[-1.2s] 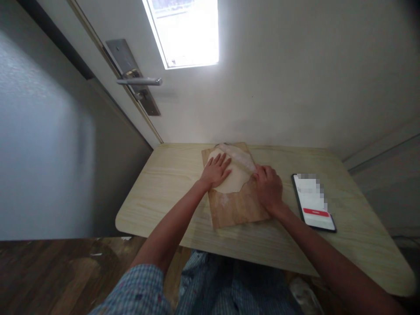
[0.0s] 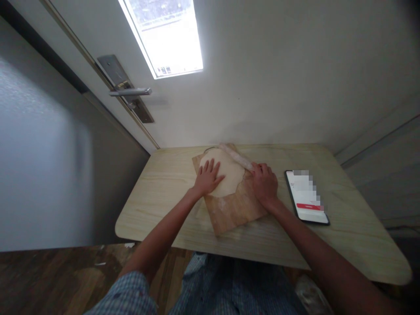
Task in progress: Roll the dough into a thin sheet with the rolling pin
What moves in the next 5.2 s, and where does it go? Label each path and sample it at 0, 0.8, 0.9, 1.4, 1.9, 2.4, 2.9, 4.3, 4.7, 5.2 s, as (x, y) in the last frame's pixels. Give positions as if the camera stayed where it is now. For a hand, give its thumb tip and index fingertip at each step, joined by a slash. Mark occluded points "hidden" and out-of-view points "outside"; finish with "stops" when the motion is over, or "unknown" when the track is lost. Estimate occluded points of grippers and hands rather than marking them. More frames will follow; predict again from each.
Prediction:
wooden rolling pin: (242, 161) (246, 156) (246, 156) (253, 155) (252, 157) (253, 156) (254, 157) (253, 158) (251, 159) (235, 160)
flat round dough sheet: (221, 172) (222, 169) (221, 170) (210, 137) (224, 185) (232, 169) (233, 199) (233, 199) (228, 186) (227, 187)
left hand: (223, 176)/(219, 164) (214, 155)/(212, 155) (214, 157)/(213, 158) (211, 138)/(210, 143) (217, 203)/(228, 184) (223, 169)/(224, 172) (216, 201)/(227, 195) (223, 181)/(223, 176) (212, 170)/(211, 170) (197, 162)/(197, 162)
right hand: (254, 172)/(252, 166) (258, 171)/(257, 164) (259, 171)/(257, 164) (263, 171)/(262, 164) (262, 171)/(262, 164) (263, 171)/(263, 164) (264, 170)/(263, 164) (262, 171)/(261, 164) (261, 171)/(260, 164) (249, 173)/(246, 166)

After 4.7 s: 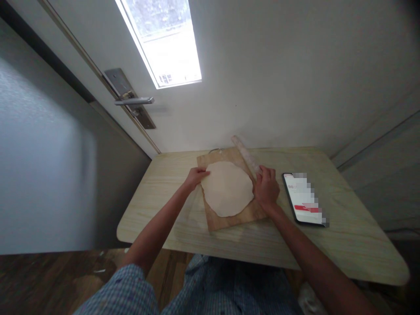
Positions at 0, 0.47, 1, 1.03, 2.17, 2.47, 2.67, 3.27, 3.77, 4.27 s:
wooden rolling pin: (249, 162) (234, 163) (225, 182) (225, 181) (225, 181) (225, 184) (225, 186) (225, 179) (224, 175) (224, 182)
left hand: (212, 173)/(211, 173) (197, 165)/(197, 166) (209, 174)/(211, 173) (209, 174)/(210, 172) (202, 173)/(198, 174) (205, 174)/(201, 177) (203, 175)/(200, 177) (203, 163)/(203, 164) (205, 160)/(205, 162) (204, 177)/(201, 170)
right hand: (259, 174)/(258, 167) (248, 175)/(245, 168) (233, 180)/(233, 169) (234, 177)/(234, 167) (241, 169)/(248, 167) (240, 173)/(246, 170) (241, 173)/(246, 170) (238, 162)/(240, 160) (238, 160)/(239, 161) (240, 176)/(239, 172)

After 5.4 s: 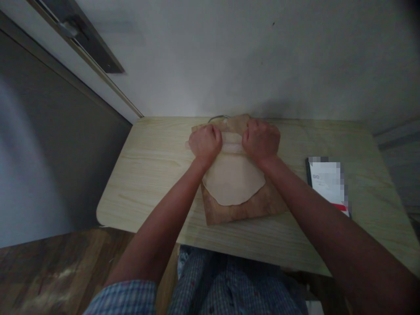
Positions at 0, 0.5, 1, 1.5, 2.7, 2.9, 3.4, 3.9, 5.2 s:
wooden rolling pin: (232, 148) (233, 142) (231, 143) (227, 154) (228, 142) (228, 140) (227, 135) (228, 135) (228, 168)
left hand: (215, 128)/(212, 134) (215, 115)/(213, 123) (214, 121)/(212, 125) (216, 146)/(209, 142) (213, 120)/(211, 129) (212, 113)/(210, 124) (217, 105)/(212, 117) (214, 111)/(212, 119) (207, 154)/(206, 155)
right hand: (248, 130)/(248, 126) (246, 119)/(246, 119) (246, 123)/(244, 123) (239, 151)/(240, 144) (238, 124)/(239, 123) (237, 117)/(238, 117) (238, 110)/(238, 112) (236, 111)/(237, 114) (241, 165)/(241, 160)

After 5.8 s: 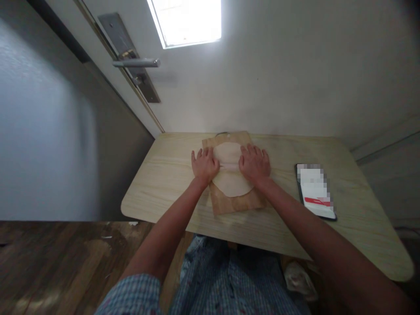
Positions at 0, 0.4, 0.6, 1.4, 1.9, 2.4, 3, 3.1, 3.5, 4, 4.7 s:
wooden rolling pin: (230, 165) (230, 162) (230, 158) (230, 158) (227, 169) (227, 170) (228, 161) (229, 160) (229, 154) (230, 153) (227, 160)
left hand: (215, 159)/(213, 148) (214, 150)/(213, 143) (214, 144)/(213, 142) (213, 143)/(212, 146) (211, 165)/(209, 157) (211, 165)/(210, 163) (213, 150)/(212, 152) (213, 147)/(212, 150) (212, 136)/(211, 142) (211, 135)/(211, 141) (212, 152)/(211, 153)
right hand: (242, 157)/(242, 147) (242, 148)/(241, 142) (241, 143)/(241, 141) (241, 144)/(241, 145) (239, 166)/(238, 159) (238, 169)/(237, 161) (238, 152)/(236, 145) (238, 149)/(237, 144) (237, 138)/(239, 142) (236, 135)/(239, 140) (237, 153)/(237, 150)

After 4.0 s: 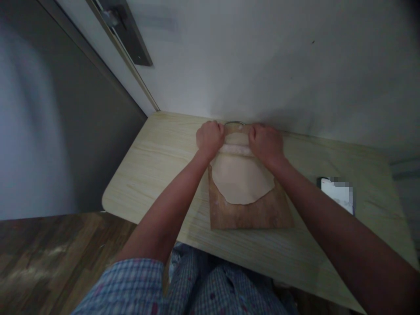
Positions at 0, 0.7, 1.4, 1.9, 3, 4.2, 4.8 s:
wooden rolling pin: (238, 151) (235, 160) (235, 174) (238, 159) (240, 152) (240, 146) (238, 159)
left hand: (219, 124)/(217, 131) (218, 148)/(215, 148) (216, 168)/(212, 156) (223, 142)/(222, 136) (224, 136)/(221, 137) (227, 124)/(223, 121) (225, 151)/(220, 141)
right hand: (251, 129)/(252, 134) (250, 154)/(249, 148) (248, 182)/(246, 166) (252, 151)/(251, 139) (254, 141)/(253, 141) (254, 128)/(253, 129) (250, 159)/(250, 148)

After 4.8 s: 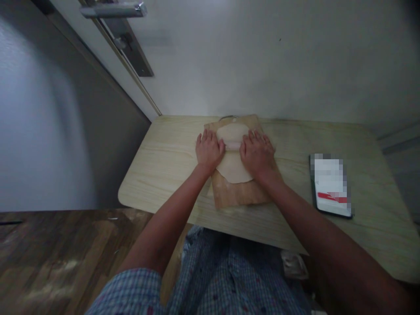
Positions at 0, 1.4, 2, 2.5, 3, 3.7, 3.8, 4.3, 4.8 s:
wooden rolling pin: (234, 147) (234, 144) (235, 137) (235, 130) (235, 139) (233, 146) (234, 146) (235, 138) (234, 133)
left hand: (221, 140)/(217, 133) (223, 139)/(216, 129) (224, 123)/(221, 127) (224, 112)/(221, 119) (224, 132)/(219, 124) (229, 136)/(227, 137) (230, 135)/(228, 134) (230, 120)/(228, 123) (231, 108)/(230, 111)
right hand: (244, 144)/(244, 136) (241, 141)/(242, 133) (241, 125)/(242, 129) (240, 114)/(241, 120) (239, 134)/(240, 128) (241, 139)/(238, 135) (239, 137)/(237, 134) (235, 123)/(238, 123) (241, 112)/(238, 115)

